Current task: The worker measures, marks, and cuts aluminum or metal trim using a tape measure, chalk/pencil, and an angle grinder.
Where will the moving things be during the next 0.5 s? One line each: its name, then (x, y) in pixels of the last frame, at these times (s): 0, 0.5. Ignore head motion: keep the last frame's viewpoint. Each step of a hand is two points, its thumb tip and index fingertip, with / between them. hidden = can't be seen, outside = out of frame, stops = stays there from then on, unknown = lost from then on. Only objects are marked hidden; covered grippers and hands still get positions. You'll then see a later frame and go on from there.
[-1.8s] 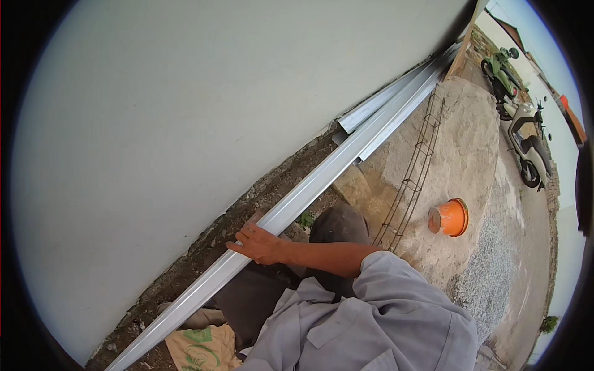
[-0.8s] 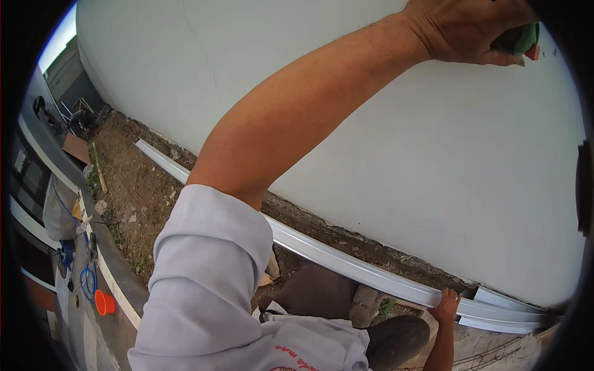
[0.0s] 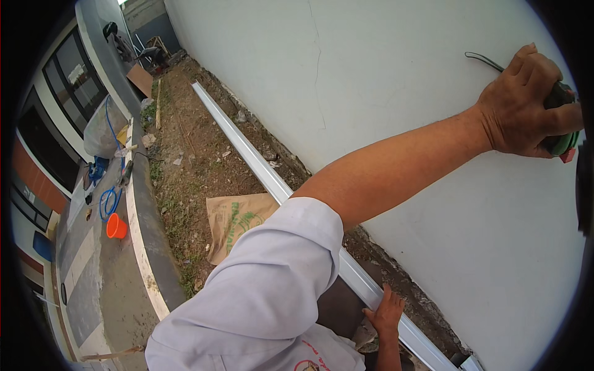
long silver metal channel: (351, 271) (289, 196)
right hand: (379, 315)/(400, 292) (414, 357)/(431, 339)

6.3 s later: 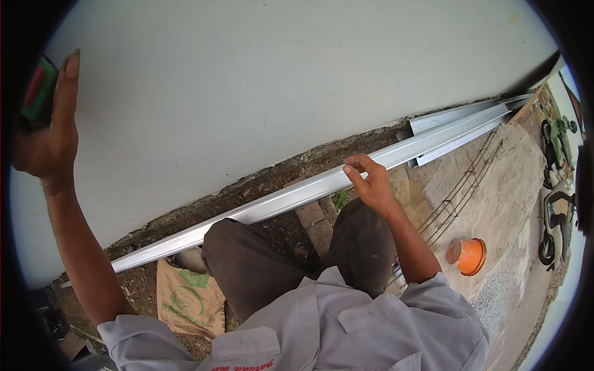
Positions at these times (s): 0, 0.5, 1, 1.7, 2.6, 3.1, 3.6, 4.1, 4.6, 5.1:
long silver metal channel: (297, 195) (193, 235) stops
green tape measure: hidden (240, 220) (220, 205) (108, 263) hidden hidden hidden hidden hidden hidden
right hand: (346, 169)/(348, 161) (304, 218)/(303, 215) (260, 326)/(253, 321) unknown

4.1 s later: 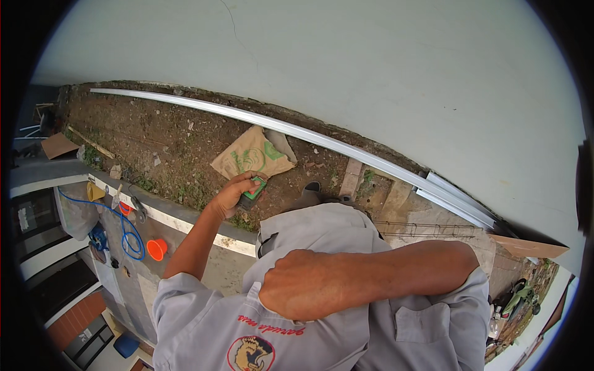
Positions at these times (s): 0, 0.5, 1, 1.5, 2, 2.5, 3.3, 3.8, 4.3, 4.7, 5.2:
green tape measure: (251, 191) (252, 195) (258, 203) (273, 199) (239, 195) (230, 184) (219, 190) (202, 191) (200, 191) (246, 171) (302, 145)
short blue pencil: hidden hidden (384, 176) (373, 213) hidden hidden hidden hidden hidden hidden hidden
left hand: (257, 183)/(265, 178) (257, 185)/(264, 181) (261, 190)/(266, 192) (279, 194)/(279, 193) (257, 196)/(260, 186) (231, 191)/(236, 186) (227, 194)/(226, 189) (203, 195)/(207, 198) (204, 193)/(211, 200) (246, 180)/(254, 173) (299, 152)/(315, 136)
right hand: (295, 303)/(299, 295) (300, 299)/(295, 291) (382, 161)/(377, 162) (364, 213)/(367, 213) (320, 219)/(322, 218) (292, 229)/(295, 234) (296, 215)/(301, 217) (280, 232)/(279, 234) (276, 231)/(274, 232) (296, 187)/(297, 190) (307, 148)/(311, 146)

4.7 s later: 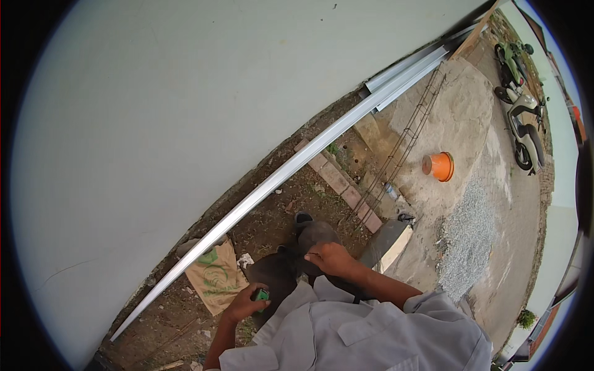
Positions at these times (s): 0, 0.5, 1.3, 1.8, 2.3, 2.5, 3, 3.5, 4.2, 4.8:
green tape measure: (261, 297) (263, 218) (242, 212) (243, 223) (219, 245) (224, 243) (262, 210) (231, 236) (252, 219) (253, 218)
left hand: (270, 305)/(267, 289) (270, 226)/(261, 196) (250, 200)/(245, 206) (252, 211)/(251, 216) (228, 231)/(229, 235) (233, 229)/(233, 234) (271, 197)/(269, 204) (239, 223)/(239, 227) (257, 205)/(257, 211) (259, 203)/(259, 209)
right hand: (307, 260)/(311, 257) (270, 215)/(270, 208) (301, 151)/(302, 157) (318, 144)/(315, 150) (347, 118)/(346, 123) (344, 121)/(342, 126) (316, 153)/(314, 158) (345, 122)/(343, 126) stops

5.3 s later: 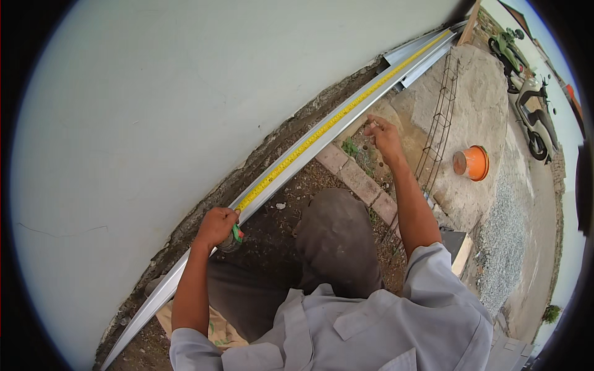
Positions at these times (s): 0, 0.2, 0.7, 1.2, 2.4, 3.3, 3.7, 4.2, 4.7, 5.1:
green tape measure: (232, 237) (234, 237) (233, 243) (232, 259) (241, 265) (242, 265) (241, 265) (234, 269) (219, 254) (220, 252)
short blue pencil: (370, 125) (373, 138) (352, 149) (315, 162) (292, 185) (292, 185) (288, 187) (330, 182) (290, 189) (287, 190)
left hand: (238, 212)/(235, 224) (241, 212)/(238, 224) (239, 218)/(236, 230) (236, 234)/(232, 243) (243, 244)/(239, 250) (244, 244)/(241, 250) (244, 244)/(240, 249) (238, 248)/(234, 256) (222, 230)/(222, 240) (224, 228)/(226, 240)
right hand: (371, 125)/(367, 118) (371, 139)/(368, 129) (351, 152)/(349, 146) (314, 164)/(312, 159) (292, 187)/(289, 184) (292, 187)/(289, 184) (291, 187)/(290, 186) (325, 183)/(324, 178) (291, 191)/(290, 185) (292, 193)/(288, 188)

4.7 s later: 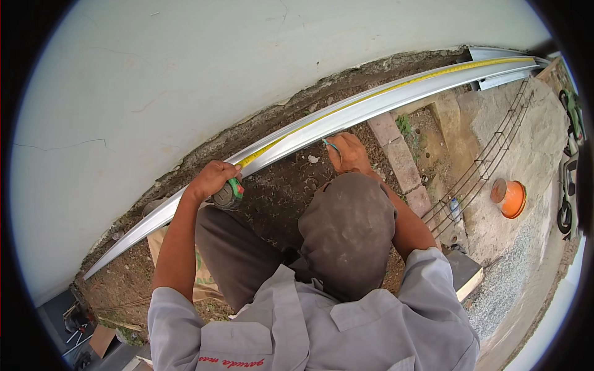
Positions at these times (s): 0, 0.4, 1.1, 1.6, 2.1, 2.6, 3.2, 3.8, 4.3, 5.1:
green tape measure: (228, 192) (231, 190) (231, 185) (230, 186) (227, 186) (230, 186) (217, 191) (226, 196) (260, 193) (201, 216)
short blue pencil: (330, 145) (327, 145) (326, 141) (324, 141) (323, 140) (324, 141) (377, 136) (443, 92) (456, 92) hidden
left hand: (239, 166)/(237, 177) (242, 165)/(241, 178) (238, 159)/(237, 173) (237, 160)/(236, 175) (237, 160)/(235, 174) (239, 160)/(238, 175) (230, 164)/(226, 178) (246, 180)/(243, 191) (283, 172)/(278, 184) (223, 192)/(215, 201)
right hand: (331, 147)/(331, 140) (330, 150)/(329, 142) (331, 144)/(331, 138) (332, 145)/(332, 142) (330, 146)/(330, 143) (332, 147)/(331, 143) (372, 138)/(370, 131) (439, 81)/(430, 86) (451, 83)/(444, 88) (459, 88)/(438, 79)

